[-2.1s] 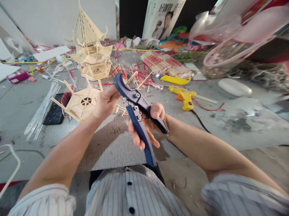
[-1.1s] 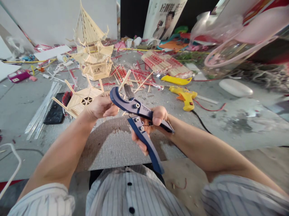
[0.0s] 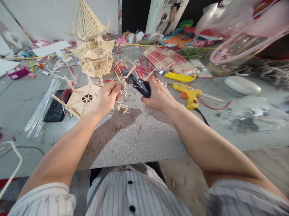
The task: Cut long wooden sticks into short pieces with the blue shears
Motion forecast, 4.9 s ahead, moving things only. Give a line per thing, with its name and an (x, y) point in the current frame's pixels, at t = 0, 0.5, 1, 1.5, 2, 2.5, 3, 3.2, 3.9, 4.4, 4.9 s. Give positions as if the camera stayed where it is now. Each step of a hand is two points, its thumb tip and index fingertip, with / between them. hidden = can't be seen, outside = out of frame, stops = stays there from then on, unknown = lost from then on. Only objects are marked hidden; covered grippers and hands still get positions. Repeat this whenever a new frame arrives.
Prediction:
blue shears: (138, 84) (136, 85) (136, 85) (135, 92) (140, 106) (137, 105) (149, 83) (158, 79) (138, 93) stops
long wooden stick: (127, 76) (129, 79) (130, 79) (125, 86) (123, 98) (121, 98) (125, 91) (127, 89) stops
left hand: (121, 83)/(122, 92) (123, 85)/(123, 93) (123, 85)/(123, 93) (121, 90)/(121, 98) (121, 101)/(121, 108) (120, 101)/(121, 108) (124, 94)/(128, 97) (126, 92)/(129, 96) (130, 92)/(126, 101) (129, 93)/(125, 101) (130, 92)/(128, 100)
right hand: (143, 98)/(142, 84) (142, 99)/(141, 86) (143, 99)/(141, 89) (137, 102)/(142, 103) (128, 108)/(142, 113) (131, 109)/(140, 114) (143, 92)/(142, 93) (147, 94)/(147, 90) (141, 104)/(140, 90) (141, 105)/(140, 94) (142, 105)/(142, 99)

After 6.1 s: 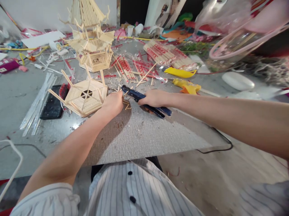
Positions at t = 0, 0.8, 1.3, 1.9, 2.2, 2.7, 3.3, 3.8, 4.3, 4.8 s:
blue shears: (142, 100) (141, 99) (141, 99) (139, 98) (144, 99) (159, 85) (158, 86) (165, 85) (164, 89) (171, 85)
long wooden stick: (125, 94) (124, 93) (124, 93) (124, 92) (124, 91) (133, 86) (137, 87) (131, 86) (144, 93) (142, 90)
left hand: (121, 98)/(122, 100) (121, 98)/(121, 101) (122, 98)/(121, 100) (121, 98)/(121, 100) (122, 96)/(122, 99) (139, 90)/(137, 95) (152, 92)/(143, 98) (137, 94)/(135, 94) (157, 99)/(147, 103) (150, 94)/(143, 102)
right hand: (137, 105)/(144, 109) (139, 105)/(143, 109) (139, 104)/(144, 110) (137, 104)/(143, 109) (137, 101)/(142, 106) (158, 85)/(145, 97) (156, 89)/(140, 106) (165, 88)/(153, 99) (166, 93)/(161, 100) (175, 86)/(161, 97)

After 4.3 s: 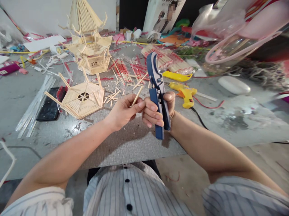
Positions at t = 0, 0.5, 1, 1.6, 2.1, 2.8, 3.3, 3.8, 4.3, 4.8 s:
blue shears: (158, 93) (163, 90) (148, 80) (141, 86) (138, 90) (137, 92) (137, 94) (121, 86) (122, 96) (124, 101)
long wooden stick: (137, 97) (135, 94) (124, 83) (128, 80) (131, 86) (129, 86) hidden hidden hidden hidden
left hand: (149, 103)/(140, 107) (143, 98)/(137, 105) (122, 88)/(125, 90) (124, 88)/(129, 90) (129, 91)/(129, 97) (125, 92)/(126, 96) (131, 105)/(128, 94) (133, 115)/(126, 95) (129, 114)/(127, 113) (128, 115)/(126, 118)
right hand: (159, 97)/(154, 103) (167, 91)/(155, 100) (141, 97)/(143, 90) (140, 99)/(142, 84) (139, 102)/(139, 88) (139, 103)/(141, 100) (128, 84)/(131, 97) unknown

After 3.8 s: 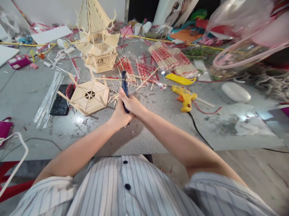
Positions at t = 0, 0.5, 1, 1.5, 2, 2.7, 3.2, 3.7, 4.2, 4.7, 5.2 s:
blue shears: (125, 90) (125, 99) (127, 103) (128, 102) (127, 97) (127, 97) (133, 101) (133, 101) (132, 101) (128, 102) (121, 96)
long wooden stick: hidden hidden hidden hidden (129, 78) (129, 79) (131, 87) (129, 82) (128, 76) stops
left hand: (134, 116)/(129, 98) (131, 115)/(129, 114) (129, 116)/(128, 118) (130, 115)/(129, 117) (130, 111)/(127, 110) (131, 113)/(129, 110) (135, 117)/(134, 114) (134, 117)/(133, 116) (136, 116)/(135, 116) (134, 115)/(132, 113) (130, 108)/(126, 109)

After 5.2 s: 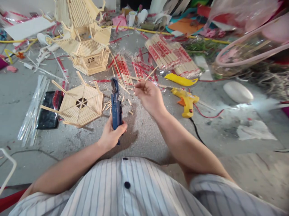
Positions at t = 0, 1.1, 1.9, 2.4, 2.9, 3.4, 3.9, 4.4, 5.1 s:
blue shears: (116, 108) (117, 104) (121, 104) (121, 106) (122, 106) (123, 107) (123, 108) stops
long wooden stick: (125, 89) (136, 84) (133, 96) stops
left hand: (127, 123)/(123, 122) (121, 123)/(116, 111) (121, 125)/(111, 105) (119, 125)/(117, 114) (119, 127)/(119, 116) (119, 127)/(119, 118) (119, 128)/(119, 125) (120, 129)/(120, 125) (120, 130)/(120, 123)
right hand: (134, 91)/(133, 89) (144, 95)/(140, 93) (140, 100)/(135, 99) (140, 100)/(135, 99) (138, 100)/(134, 99) (138, 100)/(135, 99) (137, 100)/(135, 101) (135, 102)/(137, 101) (137, 101)/(137, 104)

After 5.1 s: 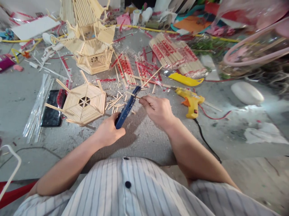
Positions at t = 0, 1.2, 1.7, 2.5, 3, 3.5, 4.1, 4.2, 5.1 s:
blue shears: (127, 108) (129, 109) (130, 110) (129, 110) (129, 109) (132, 110) stops
left hand: (122, 129)/(123, 122) (122, 133)/(125, 122) (121, 133)/(124, 122) (121, 129)/(122, 121) (121, 128)/(122, 122) (121, 132)/(125, 112) (121, 131)/(123, 109) (121, 132)/(123, 109) (121, 131)/(123, 111)
right hand: (140, 100)/(140, 104) (141, 99)/(139, 98) (139, 100)/(139, 105) (141, 100)/(140, 103) (140, 100)/(140, 102) (143, 100)/(143, 107) (144, 101)/(147, 107) (145, 101)/(147, 107) (143, 101)/(143, 108)

